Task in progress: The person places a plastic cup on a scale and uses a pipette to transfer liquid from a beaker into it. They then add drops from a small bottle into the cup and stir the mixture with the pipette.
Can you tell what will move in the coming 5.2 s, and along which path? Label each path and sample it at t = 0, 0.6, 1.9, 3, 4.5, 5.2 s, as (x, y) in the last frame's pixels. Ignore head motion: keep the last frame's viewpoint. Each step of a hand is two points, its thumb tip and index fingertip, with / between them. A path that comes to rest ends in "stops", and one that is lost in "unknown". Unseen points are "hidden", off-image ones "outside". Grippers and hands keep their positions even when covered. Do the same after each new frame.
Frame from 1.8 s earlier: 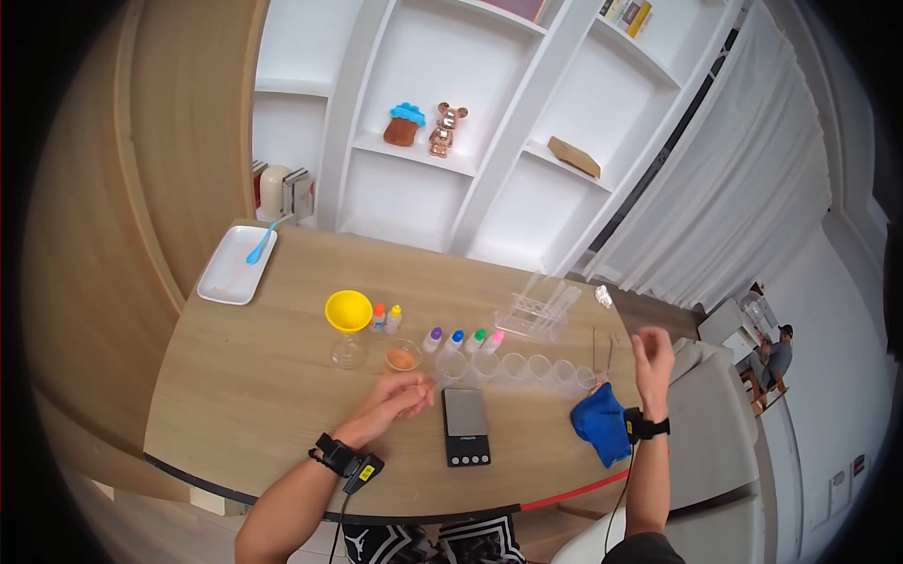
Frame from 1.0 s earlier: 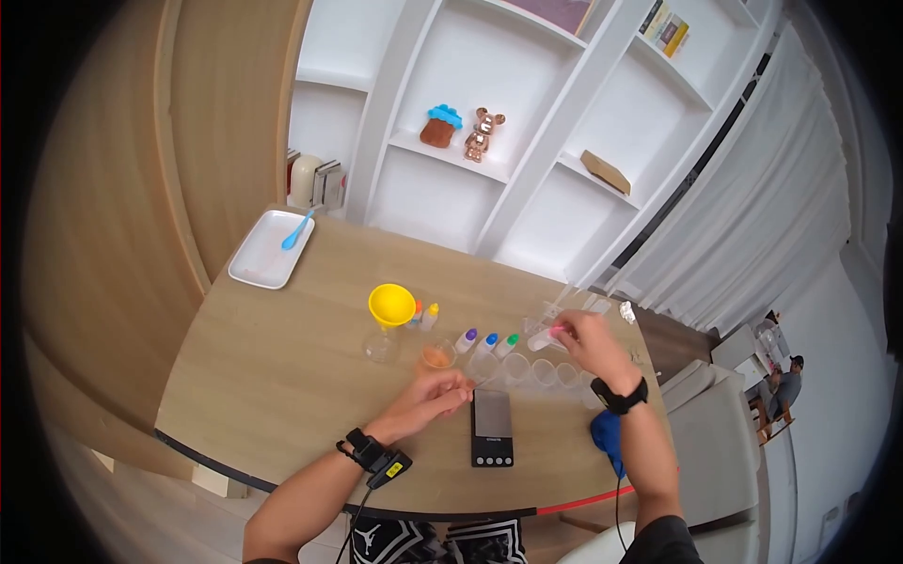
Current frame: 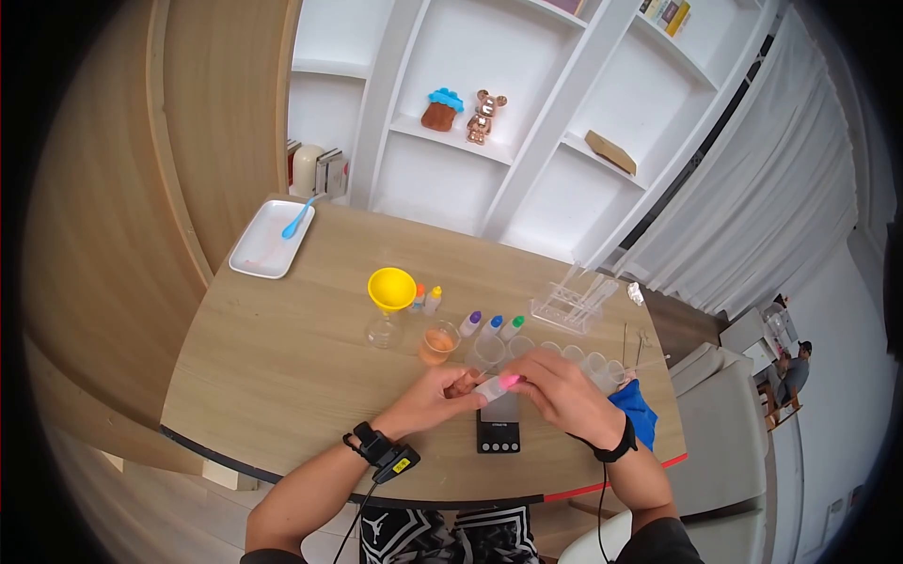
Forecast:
small dropper bottle with pink neck: (492, 388) (493, 390) (491, 388) (478, 374) (544, 355) (535, 359)
pink bottle cap: (509, 379) (510, 382) (572, 374) hidden (591, 390) hidden
clear test tube: (471, 376) (473, 379) (466, 382) (453, 367) (487, 378) (487, 378)
left hand: (485, 401)/(486, 391) (487, 402)/(490, 388) (479, 400)/(482, 391) (469, 385)/(472, 365) (482, 386)/(490, 382) (482, 387)/(489, 384)
right hand: (515, 388)/(511, 376) (514, 390)/(508, 376) (566, 381)/(561, 372) (502, 381)/(500, 359) (548, 363)/(539, 346) (548, 366)/(542, 347)

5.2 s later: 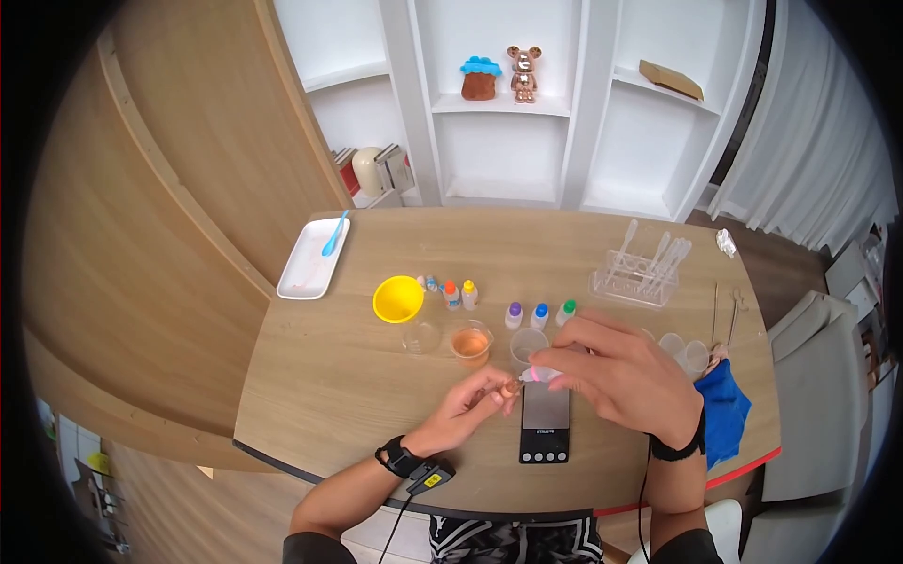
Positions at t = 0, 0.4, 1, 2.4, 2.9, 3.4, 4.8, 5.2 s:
small dropper bottle with pink neck: (543, 374) (542, 374) (528, 383) (509, 389) stops
pink bottle cap: hidden hidden hidden (550, 417) (520, 388) stops
clear test tube: (509, 386) (509, 388) (487, 379) (474, 382) stops
right hand: (558, 384)/(542, 363) (560, 383)/(549, 363) (536, 392)/(531, 369) (557, 420)/(552, 407) (528, 394)/(520, 382) (530, 390)/(517, 378) (513, 402)/(530, 382) (521, 402)/(531, 376)

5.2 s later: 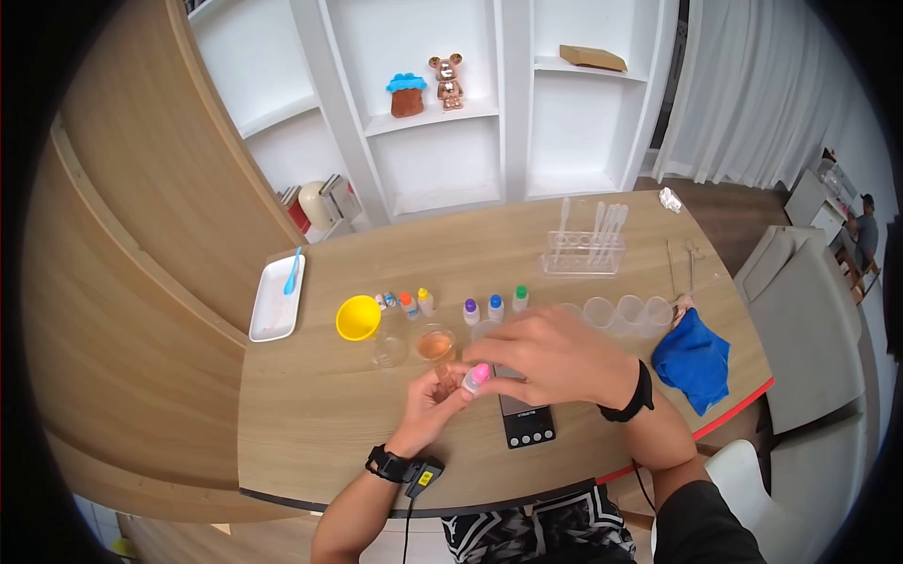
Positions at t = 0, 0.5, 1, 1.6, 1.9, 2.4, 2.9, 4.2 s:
small dropper bottle with pink neck: (473, 382) (471, 379) (534, 285) (543, 301) stops
pink bottle cap: (481, 372) (479, 368) (555, 269) (546, 290) stops
thin clear stirring rod: hidden hidden hidden hidden hidden (700, 289) (705, 295) (455, 361)
left hand: (472, 390)/(474, 375) (469, 387)/(473, 373) (457, 385)/(477, 371) stops
right hand: (484, 385)/(489, 359) (489, 373)/(492, 361) (556, 282)/(553, 270) (550, 290)/(552, 286) (565, 274)/(562, 263) (728, 256)/(726, 259) (743, 261)/(735, 271) (513, 312)/(514, 316)

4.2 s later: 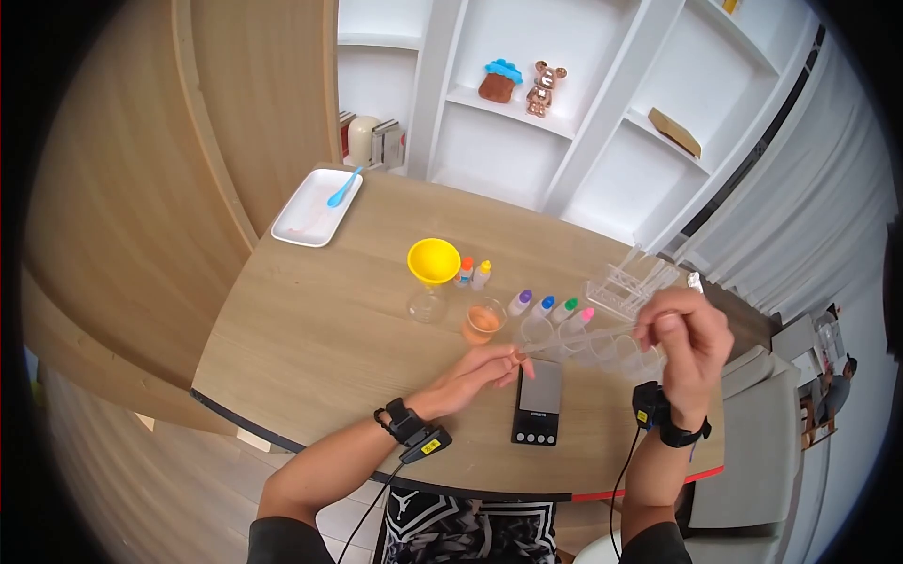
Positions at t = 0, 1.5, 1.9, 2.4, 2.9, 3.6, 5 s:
right hand: (654, 315)/(647, 318) (553, 358)/(564, 352) (548, 355)/(566, 352) (549, 357)/(566, 353) (549, 359)/(557, 347) stops

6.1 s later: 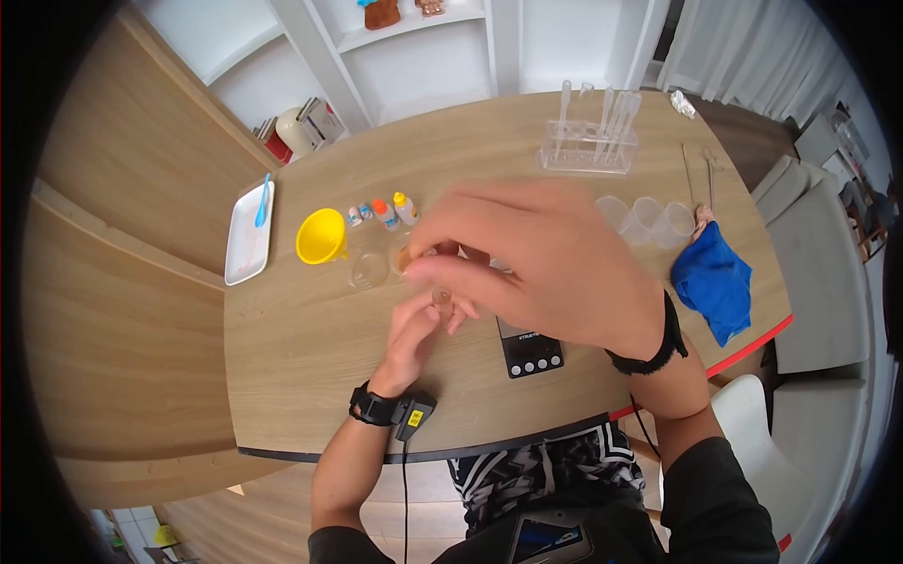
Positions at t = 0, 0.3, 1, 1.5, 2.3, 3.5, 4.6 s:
clear test tube: (443, 298) (443, 302) (442, 299) (439, 298) (438, 301) (428, 310) (428, 305)
thin clear stirring rod: (435, 274) (467, 259) (756, 217) (722, 221) hidden (726, 220) (726, 220)
left hand: (432, 310)/(470, 308) (436, 309)/(472, 310) (432, 306)/(470, 311) (429, 312)/(469, 312) (432, 314)/(461, 320) (441, 327)/(434, 331) (439, 325)/(440, 330)
right hand: (428, 268)/(430, 256) (526, 170)/(519, 163) (809, 206)/(799, 209) (764, 204)/(753, 211) (686, 260)/(677, 263) (573, 298)/(582, 303) (489, 272)/(467, 238)

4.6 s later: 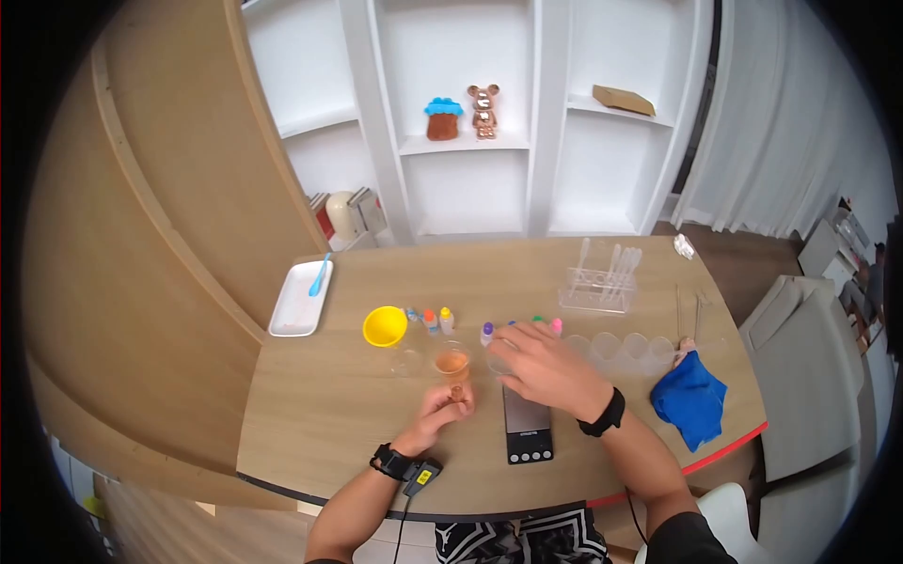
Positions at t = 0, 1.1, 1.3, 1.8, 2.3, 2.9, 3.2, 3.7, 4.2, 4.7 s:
clear test tube: (457, 393) (454, 396) (455, 394) (458, 386) (499, 396) (513, 396) (517, 396) (521, 391) (476, 391) (460, 387)
clear plastic cup: (499, 360) (503, 358) (528, 381) (527, 393) stops
left hand: (463, 409)/(462, 414) (465, 407)/(460, 414) (462, 405)/(463, 412) (470, 398)/(468, 390) (495, 403)/(489, 397) (498, 398)/(495, 384) (501, 397)/(504, 381) (500, 394)/(506, 382) (483, 395)/(479, 390) (465, 398)/(464, 397)
right hand: (506, 377)/(495, 350) (521, 369)/(512, 344) (541, 388)/(528, 358) (539, 406)/(530, 372) (605, 401)/(606, 395) (617, 393)/(617, 390) (616, 395)/(617, 391) (614, 395)/(615, 391) (608, 391)/(609, 389) (535, 468)/(515, 454)

